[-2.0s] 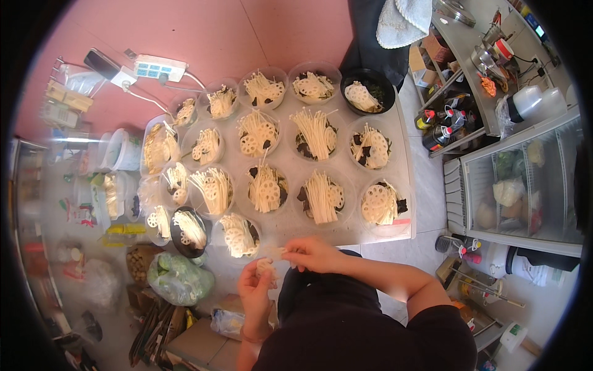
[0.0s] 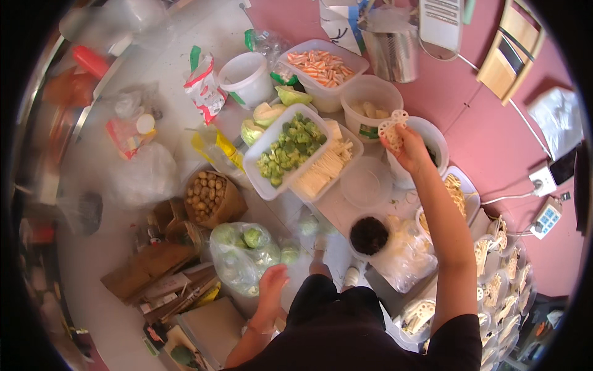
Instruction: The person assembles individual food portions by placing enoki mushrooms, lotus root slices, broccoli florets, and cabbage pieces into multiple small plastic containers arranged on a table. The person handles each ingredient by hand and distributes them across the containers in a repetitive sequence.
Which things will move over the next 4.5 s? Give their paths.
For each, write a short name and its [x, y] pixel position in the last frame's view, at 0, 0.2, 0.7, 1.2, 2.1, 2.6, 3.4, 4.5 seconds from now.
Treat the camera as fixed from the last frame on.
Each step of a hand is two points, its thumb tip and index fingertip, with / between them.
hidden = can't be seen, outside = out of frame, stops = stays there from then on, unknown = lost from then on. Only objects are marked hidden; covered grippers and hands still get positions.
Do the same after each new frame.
white plastic tray of broccoli: [285, 151] [285, 151] [287, 151] [321, 188] [386, 298] [401, 282] [434, 270] [447, 262]
lotus root slices: [393, 129] [372, 110] [371, 111] [371, 111] hidden hidden hidden hidden
broccoli florets: hidden hidden hidden hidden [426, 310] [427, 326] stops
broccoli florets: hidden hidden hidden hidden hidden hidden [478, 295] [461, 298]
left hand: [281, 275]/[281, 268] [263, 232]/[262, 224] [265, 194]/[267, 187] [267, 221]/[273, 199] [314, 293]/[327, 262] [328, 280]/[341, 260] [361, 276]/[373, 249] [377, 275]/[387, 247]
right hand: [397, 125]/[391, 122] [378, 103]/[379, 102] [381, 126]/[380, 106] [366, 216]/[376, 192] [433, 322]/[444, 318] [422, 274]/[429, 263] [475, 303]/[486, 295] [460, 256]/[469, 250]

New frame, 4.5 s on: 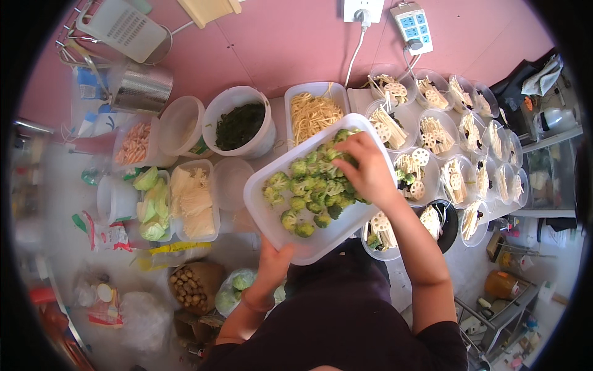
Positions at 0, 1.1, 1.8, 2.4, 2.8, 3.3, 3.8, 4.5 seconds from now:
white plastic tray of broccoli: [318, 188] [316, 170] [314, 171] [318, 168] [320, 165] stops
broccoli florets: [345, 156] [378, 139] [357, 150] [368, 142] [359, 143] [403, 91] [393, 81] [393, 81]
broccoli florets: hidden hidden hidden hidden hidden hidden [352, 131] [434, 130]
left hand: [292, 246]/[279, 216] [288, 227]/[273, 200] [287, 226]/[272, 200] [291, 222]/[276, 195] [293, 220]/[277, 193] [293, 217]/[277, 190] [299, 217]/[281, 188] [294, 220]/[278, 193]
right hand: [342, 159]/[345, 145] [381, 127]/[376, 128] [361, 157]/[357, 150] [362, 144]/[360, 128] [360, 146]/[358, 139] [406, 78]/[407, 75] [352, 136]/[359, 132] [438, 123]/[437, 125]

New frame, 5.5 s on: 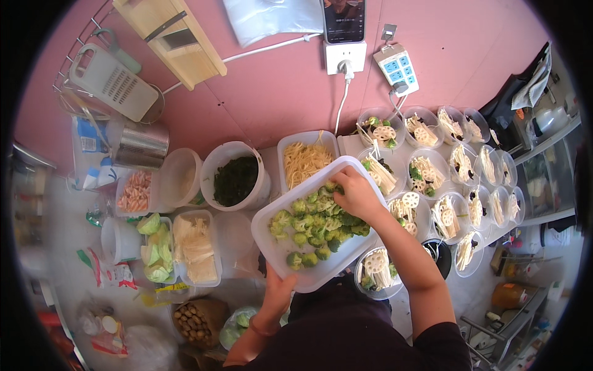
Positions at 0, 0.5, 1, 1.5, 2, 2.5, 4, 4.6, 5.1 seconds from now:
white plastic tray of broccoli: [317, 224] [322, 222] [322, 216] [319, 213] [318, 211] [313, 217] [323, 219] [324, 219] [320, 230]
broccoli florets: hidden [333, 187] [336, 178] [375, 168] [425, 127] stops
broccoli florets: hidden hidden hidden hidden hidden hidden [356, 197] [453, 211] [469, 208]
left hand: [295, 275]/[279, 248] [299, 275]/[282, 245] [297, 273]/[278, 243] [294, 267]/[278, 240] [292, 267]/[277, 240] [293, 271]/[276, 242] [299, 270]/[285, 241] [289, 271]/[276, 243] [291, 286]/[271, 258]
right hand: [338, 194]/[334, 180] [333, 194]/[336, 180] [334, 181]/[342, 174] [394, 156]/[381, 162] [435, 124]/[433, 124] [341, 221]/[328, 192] [361, 183]/[356, 181] [463, 206]/[460, 199] [473, 209]/[472, 208]

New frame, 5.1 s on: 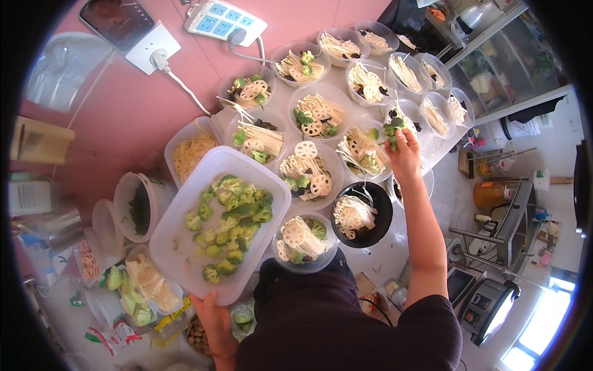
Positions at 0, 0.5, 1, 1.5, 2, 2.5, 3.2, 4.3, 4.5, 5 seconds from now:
white plastic tray of broccoli: [221, 225] [209, 221] [214, 216] [227, 217] [241, 218] [242, 218] [248, 222] [241, 218] [246, 219] [240, 215]
broccoli florets: [394, 131] [419, 178] [419, 184] [430, 191] [349, 216] [348, 203] [369, 206] stops
broccoli florets: hidden hidden hidden hidden hidden hidden [277, 204] [377, 95] stops
broccoli florets: hidden hidden hidden hidden hidden hidden hidden hidden [255, 210] [251, 185]
right hand: [399, 131]/[397, 130] [424, 177]/[421, 171] [425, 181]/[424, 175] [436, 180]/[432, 179] [332, 220]/[331, 205] [354, 204]/[345, 196] [289, 228]/[279, 214] [299, 172]/[284, 154] [267, 215]/[249, 216] [256, 182]/[239, 181]

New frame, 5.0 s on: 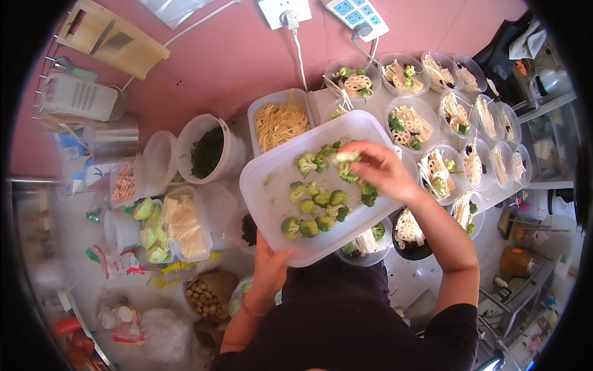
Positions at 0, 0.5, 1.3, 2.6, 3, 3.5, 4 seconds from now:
white plastic tray of broccoli: [321, 188] [322, 185] [323, 189] [315, 182] [312, 192] [320, 201] [405, 217]
broccoli florets: [347, 164] [370, 153] [367, 159] [443, 71] [439, 74] stops
left hand: [291, 251]/[275, 215] [289, 247]/[274, 210] [292, 247]/[276, 213] [286, 246]/[266, 214] [283, 254]/[265, 217] [276, 267]/[264, 229] [382, 290]/[353, 258]
right hand: [357, 162]/[341, 156] [398, 138]/[372, 128] [372, 147]/[362, 150] [455, 66]/[448, 69] [336, 174]/[316, 154] [465, 179]/[470, 154] [490, 180]/[492, 160]

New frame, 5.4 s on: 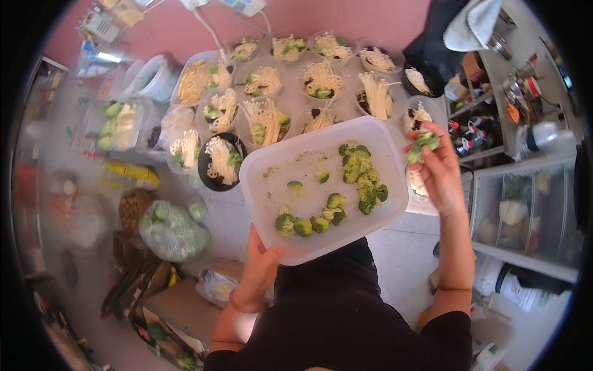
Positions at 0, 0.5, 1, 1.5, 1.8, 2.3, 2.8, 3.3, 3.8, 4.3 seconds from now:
white plastic tray of broccoli: [323, 190] [316, 178] [309, 161] [310, 162] [316, 164] [311, 155] [274, 141] [306, 162] [316, 162] [311, 160]
broccoli florets: [423, 146] [428, 172] [438, 214] [426, 215] [423, 225] [418, 245] [402, 200] [394, 143] stops
broccoli florets: hidden hidden hidden hidden hidden hidden hidden [320, 183] [346, 171] [435, 177]
left hand: [282, 248]/[270, 211] [272, 244]/[256, 207] [258, 225]/[244, 185] [255, 224]/[244, 185] [259, 221]/[249, 182] [251, 211]/[241, 174] [227, 210]/[216, 178] [267, 224]/[252, 186] [277, 219]/[263, 181] [269, 219]/[256, 186]
right hand: [423, 149]/[419, 126] [440, 174]/[431, 146] [455, 207]/[436, 189] [436, 206]/[430, 186] [428, 214]/[433, 201] [420, 234]/[424, 227] [402, 190]/[404, 183] [330, 191]/[320, 171] [354, 172]/[345, 154] [446, 177]/[446, 170]

